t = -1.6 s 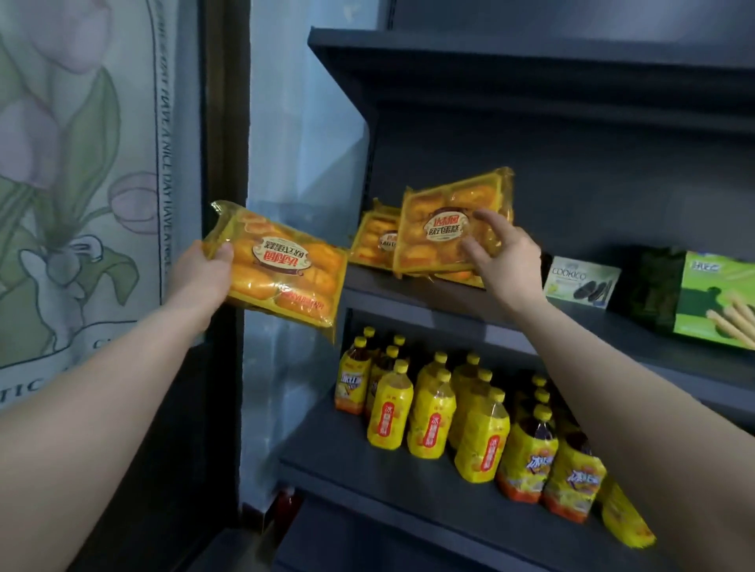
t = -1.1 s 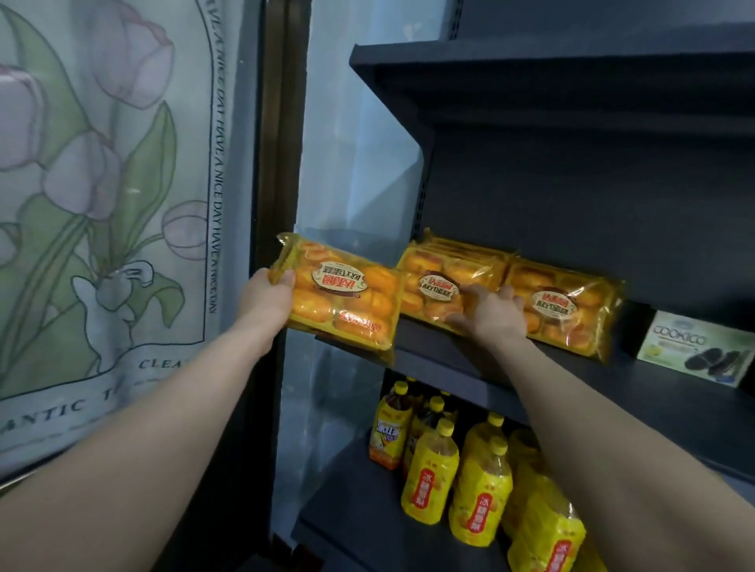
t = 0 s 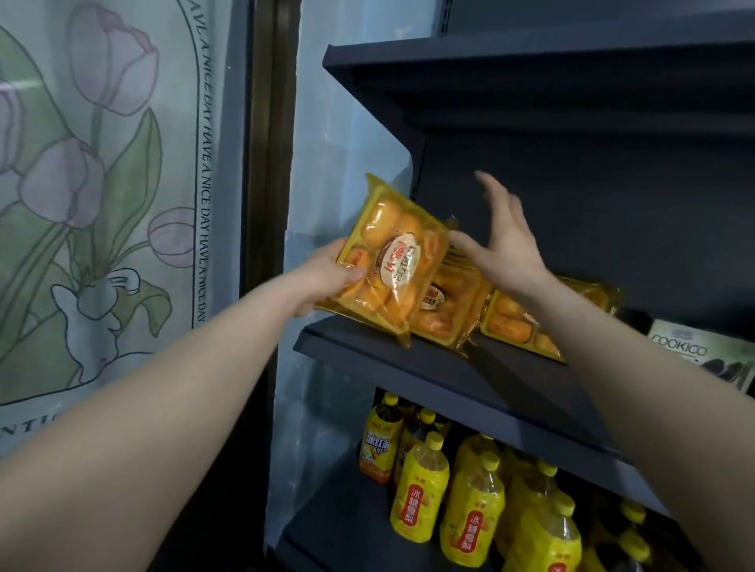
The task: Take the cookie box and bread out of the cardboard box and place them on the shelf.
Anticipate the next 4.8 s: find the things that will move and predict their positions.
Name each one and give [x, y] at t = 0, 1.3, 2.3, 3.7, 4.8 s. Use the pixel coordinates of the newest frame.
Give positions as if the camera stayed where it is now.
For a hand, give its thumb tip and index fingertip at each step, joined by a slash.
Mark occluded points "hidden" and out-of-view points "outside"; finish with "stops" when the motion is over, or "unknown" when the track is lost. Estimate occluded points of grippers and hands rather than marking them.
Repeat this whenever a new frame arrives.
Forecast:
yellow bread pack: [392, 259] [411, 308] hidden hidden hidden
left hand: [369, 266]/[367, 245] [388, 325]/[380, 286] outside outside outside
right hand: [449, 231]/[478, 174] [452, 293]/[459, 273] outside outside outside

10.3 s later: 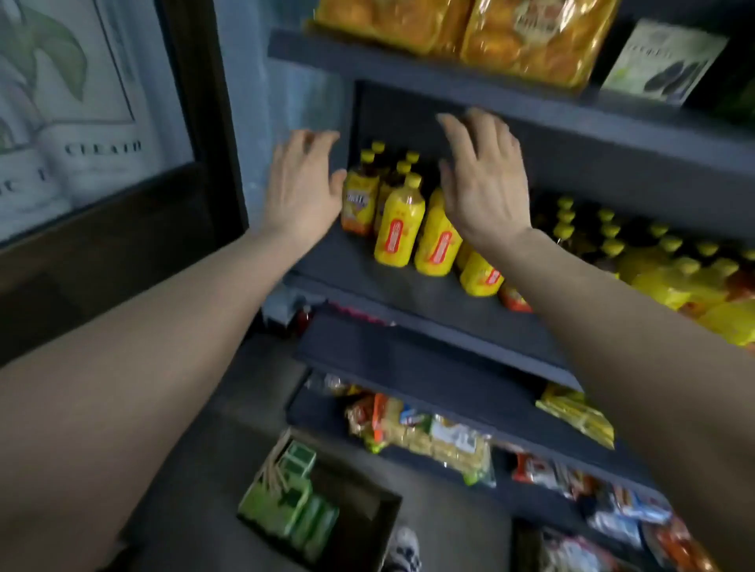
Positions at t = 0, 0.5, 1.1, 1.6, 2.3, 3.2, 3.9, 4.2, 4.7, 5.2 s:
pale green Cookico box: [300, 453] [300, 453] [300, 453] [300, 453] [293, 444] [273, 456] [256, 496] [257, 495] [259, 475] [250, 413]
pale green Cookico box: [291, 466] [291, 466] [291, 466] [291, 466] [291, 466] hidden [291, 462] [298, 461] [311, 444] [321, 393]
left hand: [339, 170]/[331, 133] [279, 418]/[273, 397] [278, 515]/[274, 494] [282, 489]/[278, 468] [280, 476]/[281, 467] [269, 462]/[243, 483] [244, 491]/[224, 492] [246, 492]/[225, 494] [244, 466]/[223, 467] [227, 396]/[222, 380]
right hand: [450, 159]/[452, 117] [363, 417]/[360, 396] [332, 484]/[329, 469] [299, 477]/[301, 475] [309, 465]/[284, 442] [288, 484]/[294, 439] [289, 473]/[300, 463] [308, 464]/[306, 448] [329, 426]/[326, 412] [342, 379]/[362, 347]

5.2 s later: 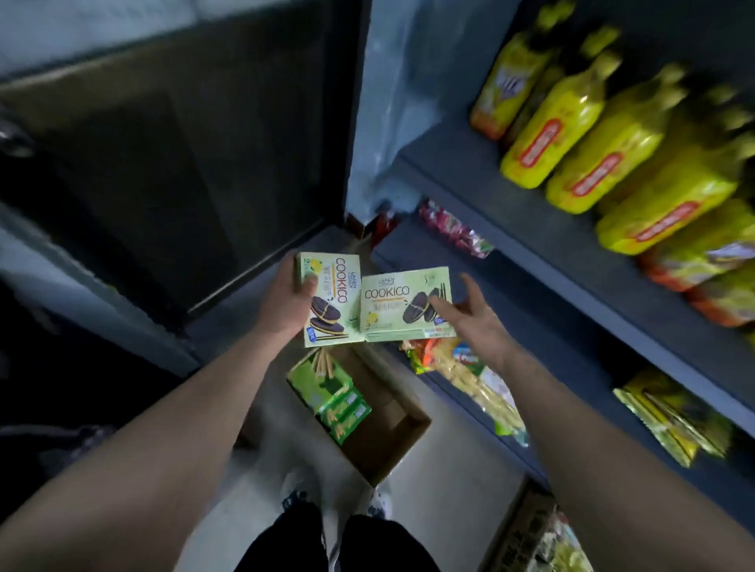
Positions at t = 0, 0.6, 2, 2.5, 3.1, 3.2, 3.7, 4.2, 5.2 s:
pale green Cookico box: [330, 298] outside outside hidden hidden hidden hidden hidden outside
pale green Cookico box: [407, 303] outside hidden hidden hidden hidden hidden hidden hidden
left hand: [312, 274]/[309, 258] outside outside outside unknown
right hand: [433, 295]/[459, 270] outside unknown

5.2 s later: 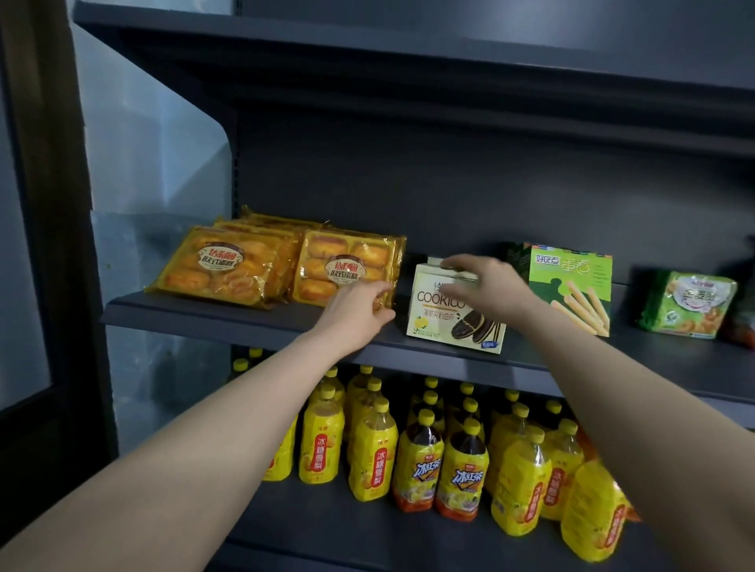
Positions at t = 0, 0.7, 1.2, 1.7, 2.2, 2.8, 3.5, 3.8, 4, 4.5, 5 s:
pale green Cookico box: [458, 309] [458, 296] [455, 289] [471, 296] stops
left hand: [394, 309]/[393, 279] [426, 302]/[417, 299] [424, 297]/[417, 295] [330, 325]/[336, 295] outside/[110, 570] outside outside outside outside outside outside
right hand: [439, 287]/[443, 261] [474, 300]/[471, 268] [466, 297]/[469, 266] [419, 326]/[417, 296] outside/[261, 569] outside outside outside outside outside outside

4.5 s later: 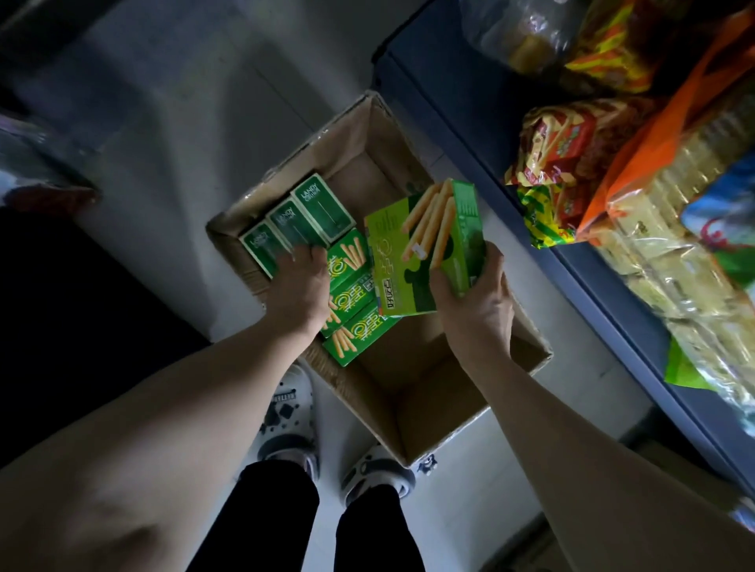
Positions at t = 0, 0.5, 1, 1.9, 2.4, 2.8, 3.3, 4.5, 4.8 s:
green biscuit stick box: [422, 249] [525, 271] hidden hidden hidden hidden hidden hidden hidden
left hand: [324, 298]/[311, 259] [308, 258]/[273, 236] unknown
right hand: [435, 266]/[474, 243] [565, 311]/[604, 286] unknown

